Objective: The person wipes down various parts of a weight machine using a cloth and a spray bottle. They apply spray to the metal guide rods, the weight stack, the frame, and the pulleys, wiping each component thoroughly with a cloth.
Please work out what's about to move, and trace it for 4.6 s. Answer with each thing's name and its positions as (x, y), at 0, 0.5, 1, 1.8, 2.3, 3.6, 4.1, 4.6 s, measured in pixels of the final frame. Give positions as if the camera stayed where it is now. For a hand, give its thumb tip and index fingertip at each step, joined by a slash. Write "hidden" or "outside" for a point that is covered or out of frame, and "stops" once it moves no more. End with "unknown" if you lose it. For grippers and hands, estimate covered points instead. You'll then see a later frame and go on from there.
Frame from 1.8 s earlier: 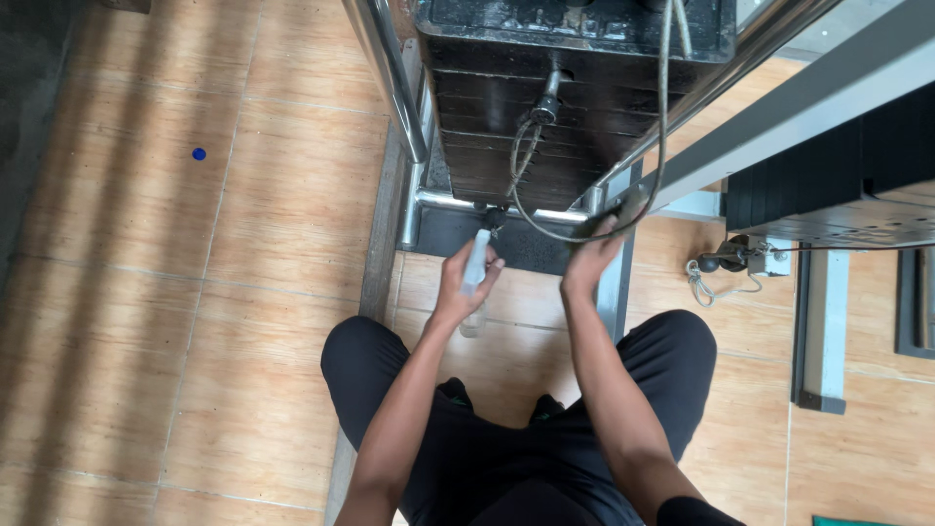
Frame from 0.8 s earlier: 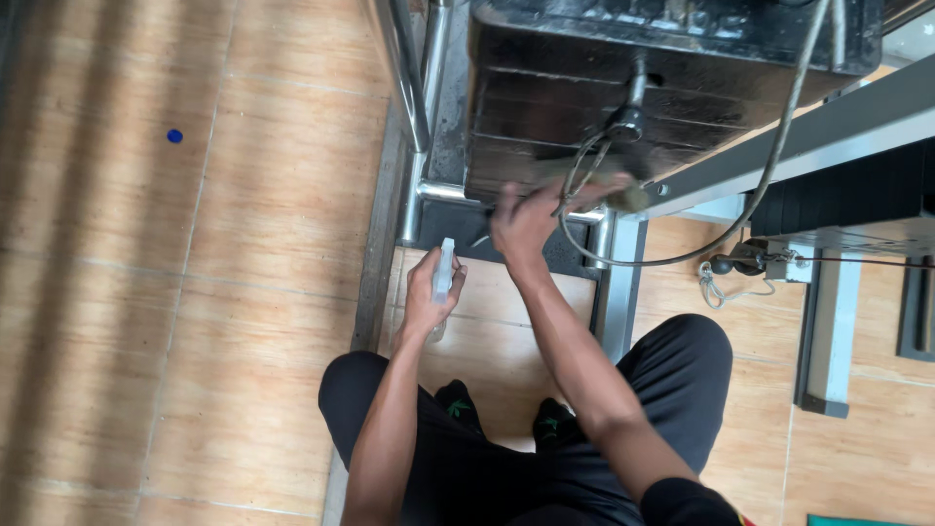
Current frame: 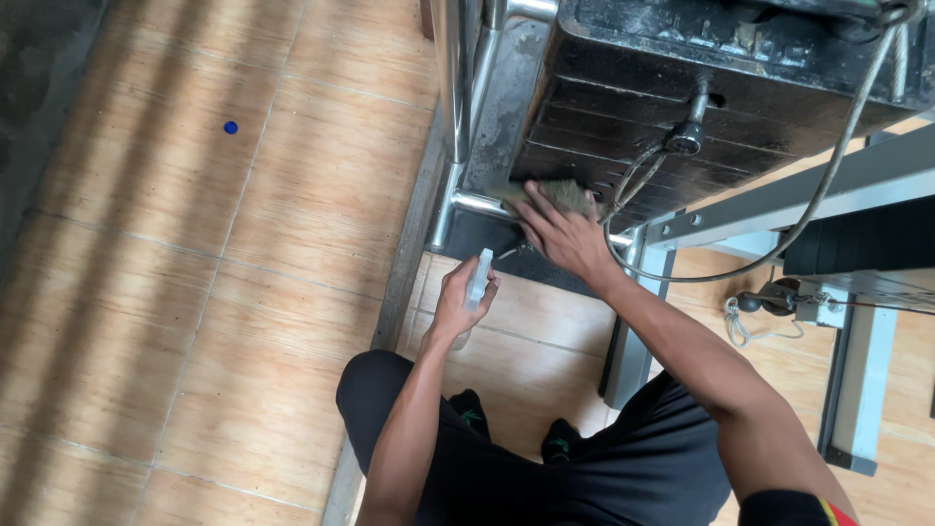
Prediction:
clear spray bottle: (473, 292) (485, 289) (469, 279) (474, 278) (474, 279) (496, 282) (556, 298) (569, 322)
green scouring pad: (548, 197) (531, 198) (627, 216) (621, 216) (559, 163) (568, 153) (596, 212) (556, 217)
left hand: (496, 281)/(488, 275) (505, 278)/(497, 272) (486, 260)/(478, 261) (492, 259)/(486, 258) (492, 264)/(485, 261) (512, 271)/(503, 267) (582, 300)/(579, 285) (589, 330)/(602, 293)
right hand: (536, 231)/(519, 203) (525, 233)/(505, 207) (569, 228)/(597, 201) (652, 226)/(622, 197) (494, 180)/(532, 150) (508, 185)/(525, 164) (615, 242)/(576, 215) (585, 235)/(545, 228)

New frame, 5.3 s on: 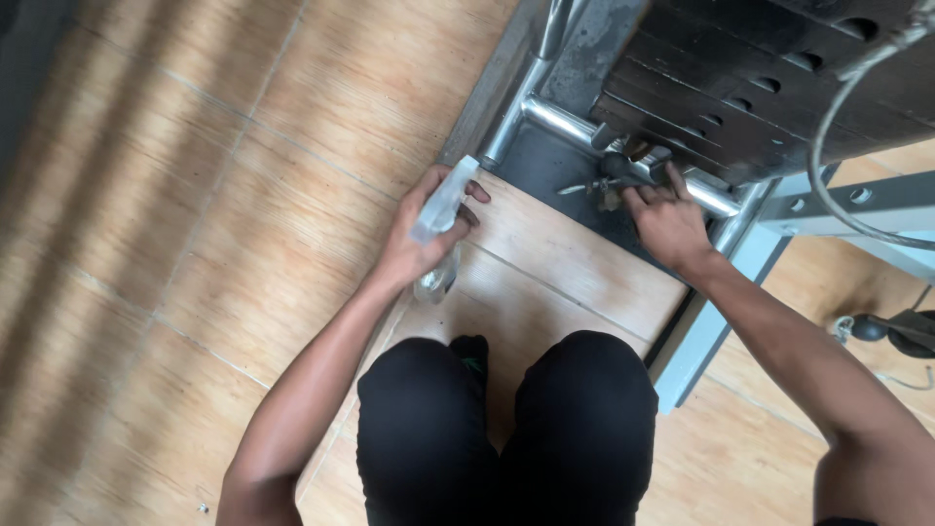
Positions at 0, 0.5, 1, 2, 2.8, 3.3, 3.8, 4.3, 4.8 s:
clear spray bottle: (438, 234) (439, 243) (447, 216) (499, 176) (468, 189) (465, 193) stops
green scouring pad: (625, 172) (595, 192) (586, 213) (580, 42) (559, 19) (553, 53) (531, 121) (530, 98) (536, 86)
left hand: (468, 227)/(474, 192) (450, 236)/(457, 205) (474, 186)/(475, 180) (523, 143)/(517, 131) (485, 161)/(486, 151) (485, 163)/(486, 156) (483, 167)/(485, 160) stops
right hand: (644, 210)/(628, 188) (627, 164)/(615, 170) (588, 177)/(589, 192) (581, 58)/(594, 45) (548, 54)/(557, 18) (547, 92)/(550, 55) (521, 135)/(511, 100) (531, 119)/(544, 84) (515, 109)/(555, 77)

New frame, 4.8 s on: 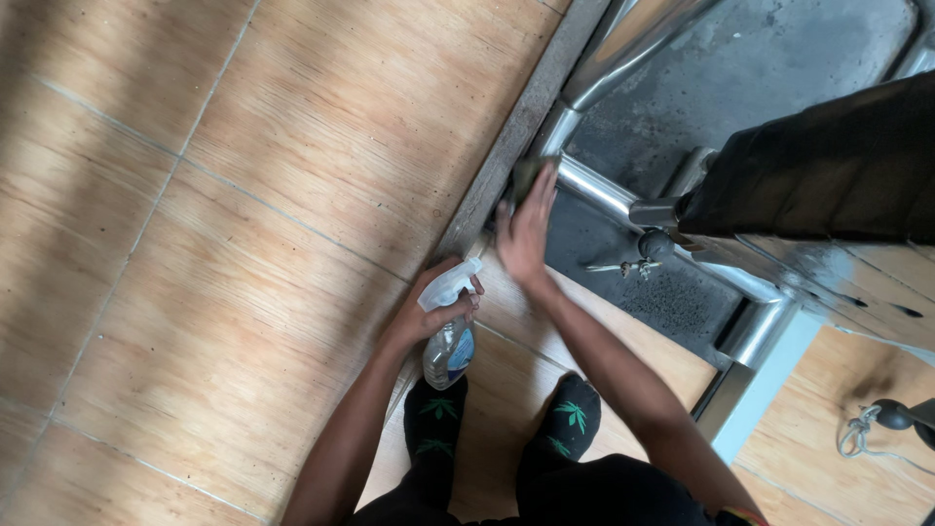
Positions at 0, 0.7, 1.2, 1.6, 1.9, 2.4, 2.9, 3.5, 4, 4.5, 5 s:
clear spray bottle: (450, 321) (449, 321) (448, 324) (442, 324) (446, 326) (593, 368) (653, 412) (640, 408) (662, 426) (663, 427) (651, 435)
green scouring pad: (529, 177) (549, 148) (556, 151) (536, 205) (527, 238) (698, 381) (747, 408) (729, 418) stops
cable end with black ball stopper and clip: (653, 250) (653, 250) (653, 250) (653, 250) (653, 250) (653, 250) (653, 250) (653, 250) (635, 257) (630, 278) (633, 267)
left hand: (473, 303)/(476, 287) (473, 300)/(472, 285) (474, 304)/(478, 287) (469, 301)/(472, 287) (476, 305)/(475, 290) (637, 388)/(627, 354) (678, 460)/(696, 388) (665, 321)/(654, 274) (652, 318)/(634, 322) (607, 361)/(602, 379) (614, 366)/(604, 361)
right hand: (504, 200)/(552, 168) (571, 183)/(577, 132) (567, 186)/(576, 131) (532, 224)/(567, 186) (539, 239)/(570, 194) (723, 410)/(768, 368) (763, 452)/(791, 415) (664, 439)/(743, 403) (677, 415)/(697, 391) (683, 392)/(668, 394) (659, 401)/(647, 394)

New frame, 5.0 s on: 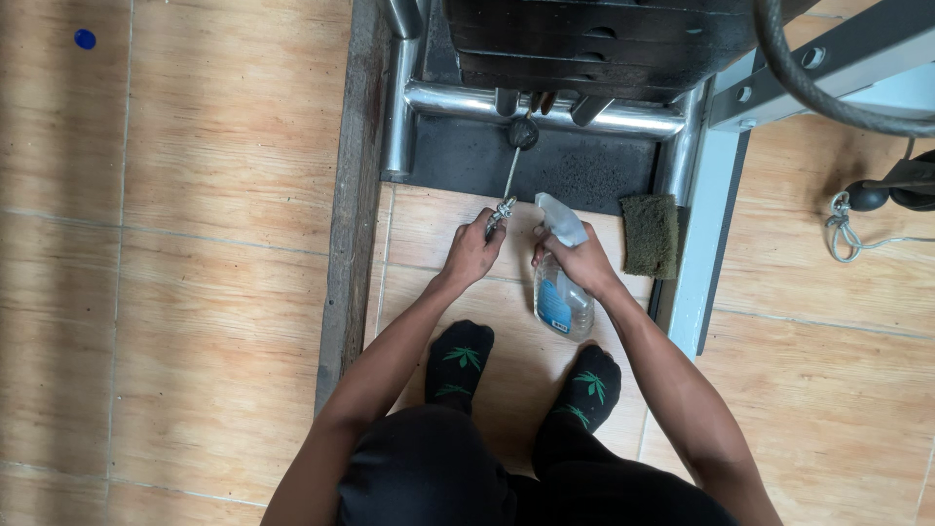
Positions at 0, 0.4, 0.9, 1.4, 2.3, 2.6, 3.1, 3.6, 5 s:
clear spray bottle: (562, 273) (566, 269) (569, 249) (571, 253) (568, 250) (567, 248) (569, 249) (565, 251) (555, 266)
cable end with black ball stopper and clip: (520, 142) (522, 144) (525, 143) (522, 131) (527, 134) (514, 138) (512, 165) stops
left hand: (501, 224)/(498, 226) (503, 227)/(493, 226) (512, 189)/(483, 189) (550, 134)/(524, 123) (550, 144)/(516, 130) (530, 151)/(498, 134) (511, 181)/(495, 151) (513, 182)/(497, 149) (522, 165)/(506, 163)
right hand: (543, 234)/(535, 235) (551, 227)/(541, 226) (547, 205)/(549, 212) (559, 205)/(555, 210) (548, 206)/(549, 213) (550, 202)/(548, 214) (543, 211)/(545, 223) (535, 212)/(541, 224) (524, 242)/(529, 246)

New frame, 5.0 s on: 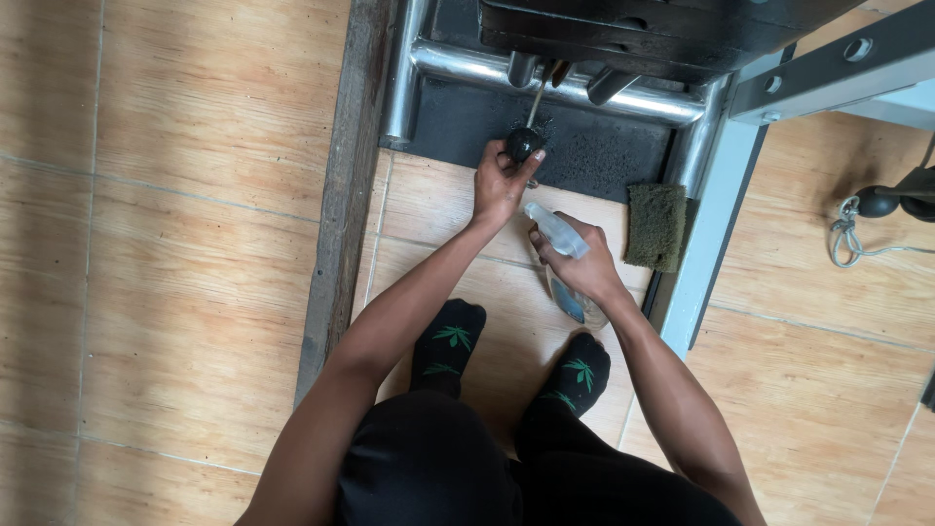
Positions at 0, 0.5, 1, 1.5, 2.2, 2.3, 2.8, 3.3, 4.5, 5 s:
clear spray bottle: (567, 266) (566, 268) (573, 260) (576, 263) (583, 233) (584, 234) (559, 234) stops
green scouring pad: (656, 226) (656, 226) (656, 226) (656, 226) (656, 226) (656, 226) (656, 226) (621, 187) (541, 126) (543, 121)
cable end with black ball stopper and clip: (523, 145) (520, 147) (523, 148) (522, 146) (523, 144) (526, 141) (525, 126) (533, 128) (533, 149) (539, 153)
left hand: (541, 153)/(523, 148) (540, 156)/(513, 146) (544, 159)/(514, 146) (543, 153)/(518, 150) (502, 135)/(549, 164) (510, 141)/(547, 162) (524, 169)/(504, 132) (545, 177)/(509, 127) (538, 161)/(533, 147) (546, 148)/(548, 150)
right hand: (537, 239)/(541, 243) (536, 237)/(542, 249) (541, 225)/(544, 232) (543, 225)/(547, 232) (571, 191)/(572, 190) (574, 192)/(577, 195) (543, 265)/(586, 196) (635, 195)/(658, 153) (543, 130)/(547, 143) (546, 158)/(541, 125)

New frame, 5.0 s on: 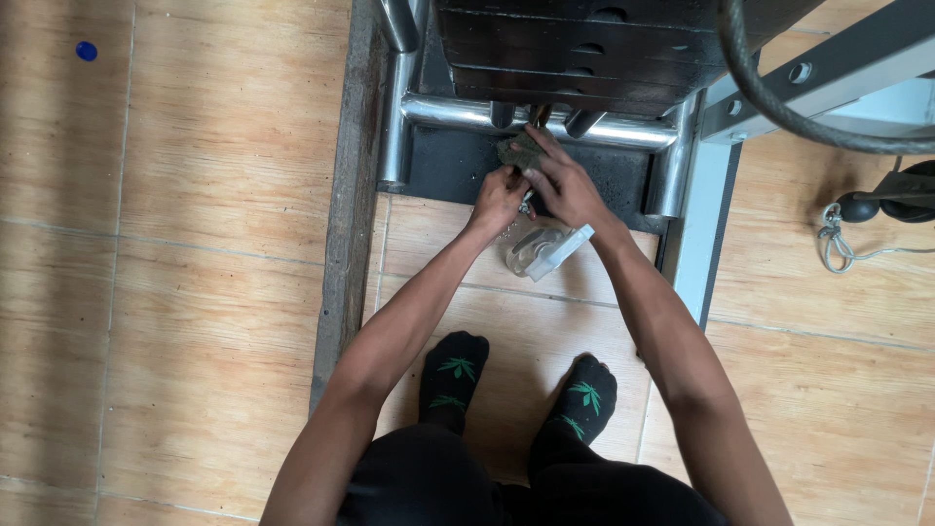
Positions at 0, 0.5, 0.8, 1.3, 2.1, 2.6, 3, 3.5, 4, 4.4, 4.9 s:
green scouring pad: (520, 149) (540, 146) (546, 140) (526, 143) (545, 149) (543, 177) (533, 180) (510, 156) (523, 179) (551, 186) (633, 213)
cable end with black ball stopper and clip: (522, 178) (529, 162) (537, 168) (515, 168) (533, 162) (522, 172) (520, 182) (508, 187) (496, 159) (507, 160) (528, 148)
left hand: (527, 173)/(530, 174) (517, 147)/(537, 171) (531, 153)/(543, 172) (524, 156)/(514, 151) (532, 162)/(536, 170) (531, 179)/(514, 146) (516, 175)/(516, 151) (523, 198)/(498, 175) (502, 154)/(489, 162) (508, 169)/(484, 159) (514, 296)/(538, 207)
right hand: (525, 181)/(517, 152) (562, 148)/(542, 159) (558, 148)/(539, 159) (543, 159)/(531, 161) (562, 140)/(544, 143) (563, 160)/(541, 164) (554, 164)/(534, 166) (519, 187)/(512, 174) (541, 195)/(530, 188) (569, 184)/(568, 202) (664, 223)/(655, 212)

